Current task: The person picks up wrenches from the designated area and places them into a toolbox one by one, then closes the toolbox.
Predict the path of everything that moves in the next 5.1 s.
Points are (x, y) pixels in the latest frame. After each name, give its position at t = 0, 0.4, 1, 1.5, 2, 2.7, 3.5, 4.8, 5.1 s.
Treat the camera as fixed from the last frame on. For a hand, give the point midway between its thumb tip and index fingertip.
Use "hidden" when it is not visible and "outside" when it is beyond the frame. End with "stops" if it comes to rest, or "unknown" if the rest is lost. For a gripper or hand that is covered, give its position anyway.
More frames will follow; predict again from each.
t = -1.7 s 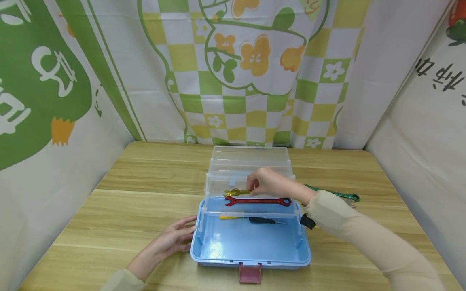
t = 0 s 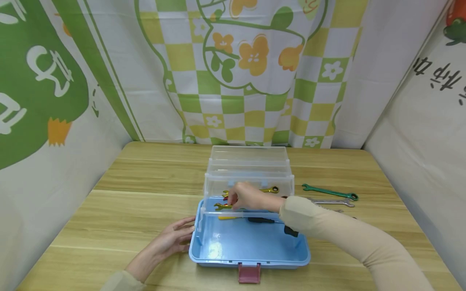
right hand: (225, 207) (224, 207) (223, 206) (223, 205) (224, 205) (242, 196) (284, 193) (315, 209) (316, 211)

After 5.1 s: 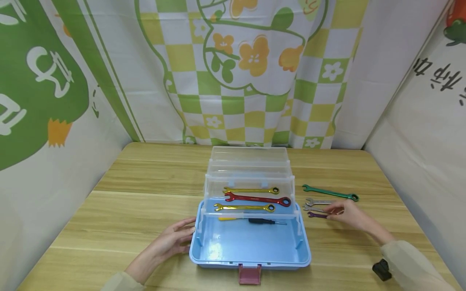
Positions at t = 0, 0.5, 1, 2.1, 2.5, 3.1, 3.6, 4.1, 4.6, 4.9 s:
purple ratchet wrench: (330, 216) (331, 217) (332, 217) (331, 218) (332, 212) (334, 205) (328, 198) (311, 193) (290, 193) (278, 193)
right hand: (317, 212) (317, 214) (318, 215) (317, 216) (319, 211) (323, 204) (315, 197) (300, 193) (279, 191) (267, 191)

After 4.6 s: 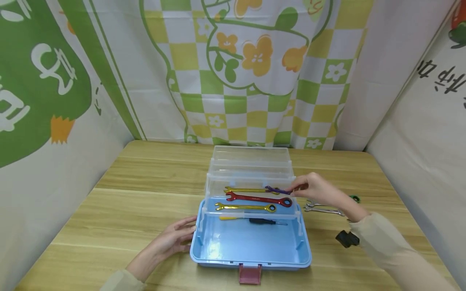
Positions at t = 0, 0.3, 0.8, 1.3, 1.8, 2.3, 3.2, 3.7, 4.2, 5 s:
purple ratchet wrench: (291, 193) (280, 193) (267, 200) (266, 207) (265, 212) stops
right hand: (281, 192) (269, 192) (256, 197) (254, 205) (253, 209) (252, 211) (250, 211) (251, 206) (261, 200) (290, 195)

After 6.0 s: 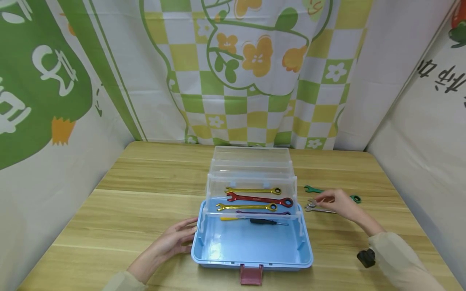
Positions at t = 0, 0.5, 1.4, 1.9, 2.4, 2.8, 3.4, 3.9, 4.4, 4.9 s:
small silver wrench: (325, 211) (325, 211) (324, 211) (325, 212) (325, 213) (326, 213) (327, 205) (326, 189) (318, 172) (302, 165)
right hand: (308, 200) (312, 206) (312, 209) (312, 209) (312, 210) (313, 212) (315, 202) (316, 189) (309, 172) (292, 163)

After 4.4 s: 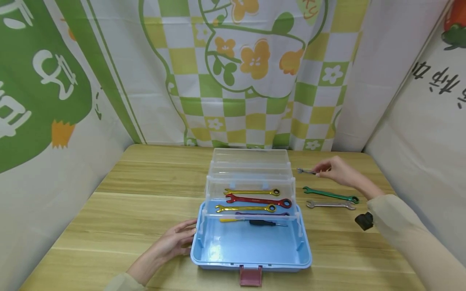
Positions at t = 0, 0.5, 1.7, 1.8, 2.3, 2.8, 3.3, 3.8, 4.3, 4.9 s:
small silver wrench: (316, 172) (300, 166) (263, 166) (261, 167) (257, 172) (254, 175) stops
right hand: (307, 173) (290, 164) (254, 166) (252, 166) (247, 170) (245, 173) (244, 174) (245, 174) (251, 168) (269, 166)

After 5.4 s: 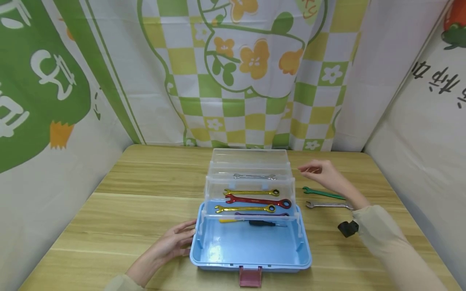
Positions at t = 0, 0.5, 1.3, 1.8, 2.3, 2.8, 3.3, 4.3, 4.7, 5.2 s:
larger silver wrench: (330, 205) (330, 205) (330, 205) (329, 205) (329, 205) (329, 205) (331, 206) (327, 188) (321, 170) (303, 158)
right hand: (292, 171) (305, 184) (314, 201) (314, 203) (313, 203) (313, 203) (314, 204) (314, 188) (306, 170) (291, 157)

